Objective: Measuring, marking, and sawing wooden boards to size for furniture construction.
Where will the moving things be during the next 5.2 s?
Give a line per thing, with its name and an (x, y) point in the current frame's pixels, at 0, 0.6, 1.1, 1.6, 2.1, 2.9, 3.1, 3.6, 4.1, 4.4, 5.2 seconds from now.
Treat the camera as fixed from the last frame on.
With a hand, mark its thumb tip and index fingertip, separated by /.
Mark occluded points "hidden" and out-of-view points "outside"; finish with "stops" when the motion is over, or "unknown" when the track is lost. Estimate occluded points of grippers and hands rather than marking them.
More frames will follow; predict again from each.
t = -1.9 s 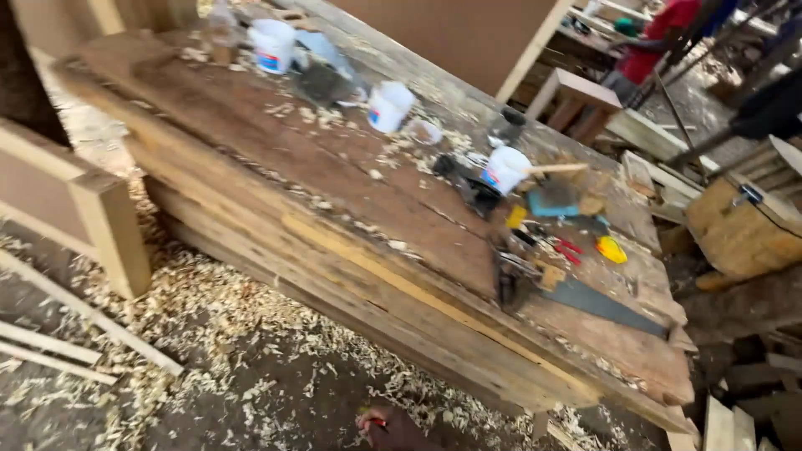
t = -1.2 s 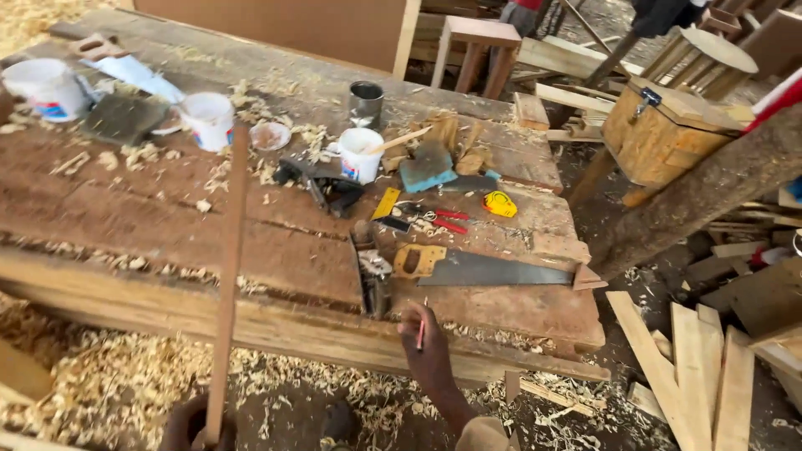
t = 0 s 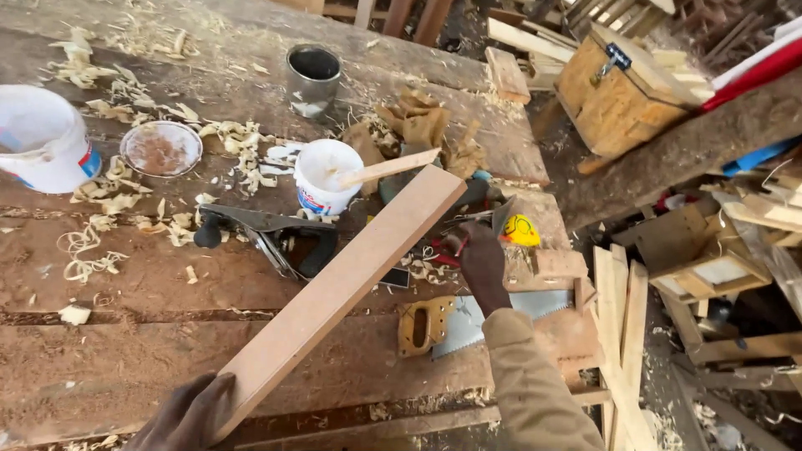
reddish-brown wooden board with mitred end: (328, 304) (356, 339) (363, 341) (376, 350) (346, 356) (357, 356) stops
red pencil: (521, 340) (515, 349) (498, 345) (475, 336) (462, 346) (475, 357) (473, 357) (473, 361) (474, 361) (472, 359) (473, 385)
hand saw with light wooden handle: (474, 318) (565, 306) stops
yellow try square with black stock: (391, 274) (391, 274) (391, 249) (411, 305) (387, 348) (395, 355) (392, 355) (393, 354) (401, 363) (394, 364) (393, 364)
left hand: outside/(234, 371) (324, 386)/(338, 346) (387, 303)/(399, 274) (394, 343)/(390, 313) (366, 402)/(376, 374) (378, 396)/(380, 373) (379, 398)/(379, 378) (373, 396)/(374, 372) (383, 407)/(383, 370) (367, 408)/(376, 360) (367, 409)/(374, 368)
right hand: (445, 237)/(460, 227) (510, 344)/(504, 345) (479, 336)/(488, 325) (446, 358)/(460, 313) (434, 372)/(445, 327) (444, 375)/(459, 339) (444, 372)/(458, 340) (444, 373)/(459, 342) (444, 374)/(458, 343) (442, 372)/(456, 341) (464, 363)/(453, 340)

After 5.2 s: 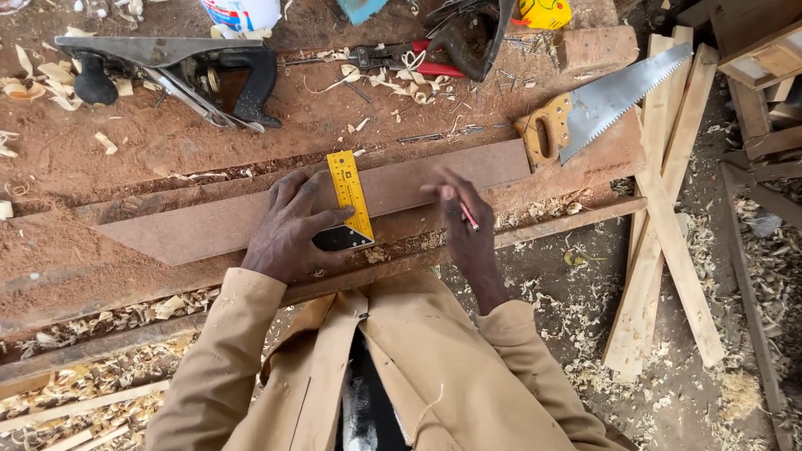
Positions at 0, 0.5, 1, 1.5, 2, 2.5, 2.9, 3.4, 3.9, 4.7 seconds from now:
reddish-brown wooden board with mitred end: (323, 198) (320, 200) (321, 202) (318, 203) (319, 211) (318, 211) (325, 216) (332, 224) (335, 221) (339, 216)
red pencil: (466, 213) (400, 207) (384, 181) (383, 191) (411, 239) (380, 252) (404, 238) (390, 247) stops
yellow try square with black stock: (350, 202) (348, 202) (350, 200) (347, 201) (349, 202) (334, 206) (360, 207) (341, 222) stops
left hand: (353, 254)/(352, 212) (358, 253)/(351, 208) (356, 253)/(351, 206) (350, 254)/(350, 207) (367, 257)/(346, 213) (341, 233)/(312, 204) (312, 260)/(297, 219) (356, 287)/(343, 238) (355, 281)/(342, 228) (352, 278)/(339, 225)
right hand: (452, 190)/(438, 165) (378, 208)/(374, 210) (364, 171)/(360, 167) (361, 185)/(359, 176) (388, 224)/(386, 223) (345, 282)/(346, 232) (374, 264)/(381, 229) (364, 282)/(370, 249) (366, 285)/(372, 255) (357, 283)/(364, 253)

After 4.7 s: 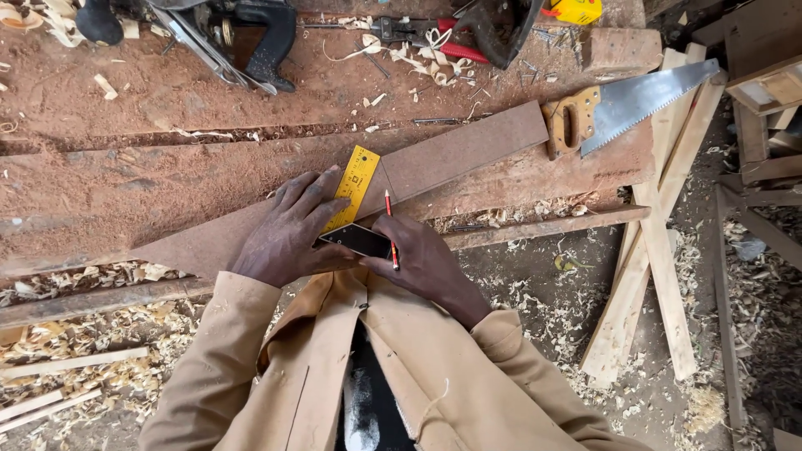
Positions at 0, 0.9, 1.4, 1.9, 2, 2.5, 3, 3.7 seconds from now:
red pencil: (391, 229) (391, 230) (418, 207) (410, 176) (407, 174) (392, 210) (395, 197) (379, 227)
right hand: (359, 264)/(369, 233) (357, 263)/(368, 236) (415, 196)/(388, 196) (400, 166)/(390, 162) (397, 163)/(386, 161) (376, 202)/(367, 202) (376, 197)/(365, 197) (365, 215)/(359, 219)

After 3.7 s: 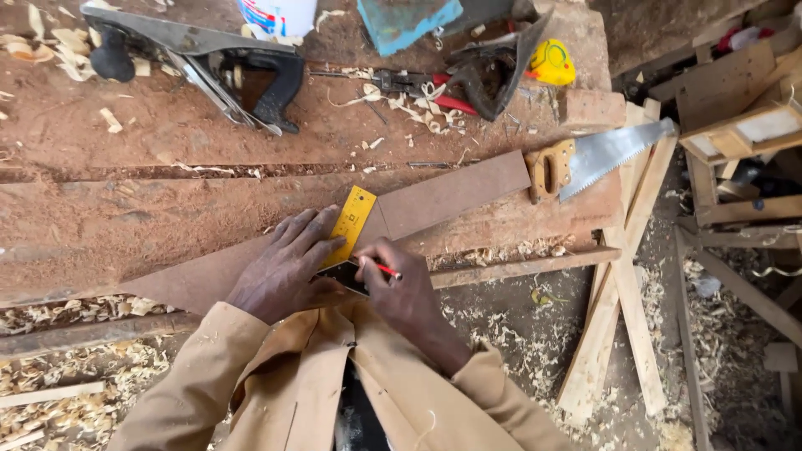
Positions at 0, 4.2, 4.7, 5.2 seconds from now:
reddish-brown wooden board with mitred end: (333, 231) hidden hidden (359, 220)
red pencil: (378, 267) hidden hidden (363, 117)
hand saw with light wooden handle: (594, 158) hidden (620, 282) (601, 280)
yellow try square with black stock: (348, 231) hidden (366, 105) (366, 105)

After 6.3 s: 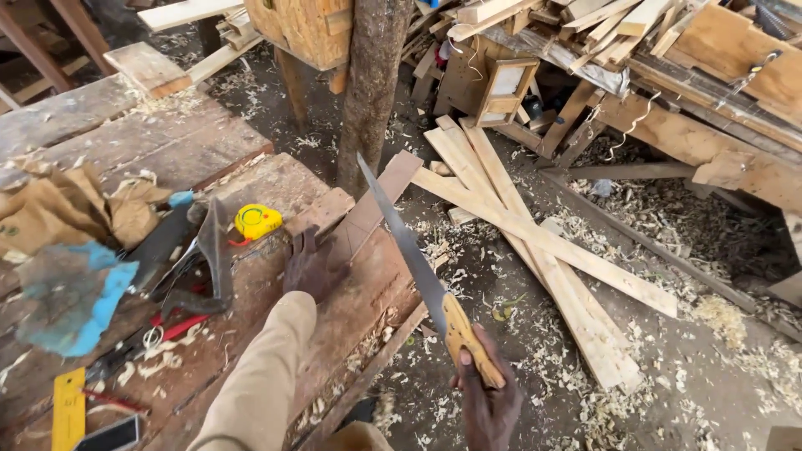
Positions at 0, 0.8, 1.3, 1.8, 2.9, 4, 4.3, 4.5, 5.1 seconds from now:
reddish-brown wooden board with mitred end: (336, 248) (350, 223) (349, 223) (345, 218) (339, 230) (341, 236) (339, 236) (339, 232) (333, 227)
hand saw with light wooden handle: (429, 278) (374, 258) (371, 262) (362, 229) (348, 183) (341, 184) (340, 209) (333, 160) (347, 165)
left hand: (348, 266)/(333, 239) (360, 254)/(346, 195) (359, 252)/(344, 199) (354, 246)/(340, 202) (345, 257)/(328, 207) (348, 262)/(334, 209) (346, 262)/(331, 209) (350, 264)/(337, 213) (339, 261)/(327, 208)
right hand: (465, 361)/(476, 332) (393, 326)/(399, 305) (393, 325)/(398, 302) (391, 287)/(391, 263) (365, 215)/(371, 203) (359, 211)/(359, 201) (364, 255)/(365, 240) (343, 171)/(345, 163) (362, 174)/(380, 190)

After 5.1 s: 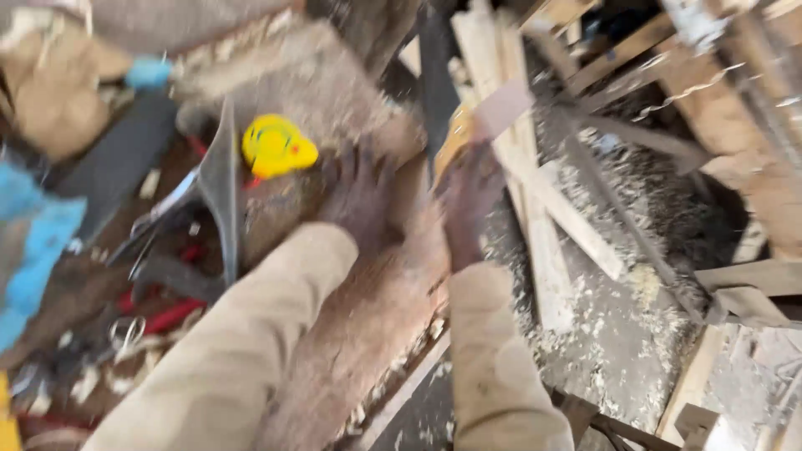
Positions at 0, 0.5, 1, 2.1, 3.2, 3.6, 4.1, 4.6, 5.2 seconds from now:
hand saw with light wooden handle: (442, 100) (453, 111) (446, 141) (448, 239) (451, 225) (444, 99) (448, 96) (442, 260) (442, 273)
right hand: (475, 134)/(472, 151) (491, 148)/(477, 147) (470, 211)/(464, 179) (468, 347)/(464, 313) (467, 340)/(473, 306) (477, 127)/(460, 129) (486, 139)/(476, 116) (468, 376)/(467, 343) (464, 403)/(465, 365)

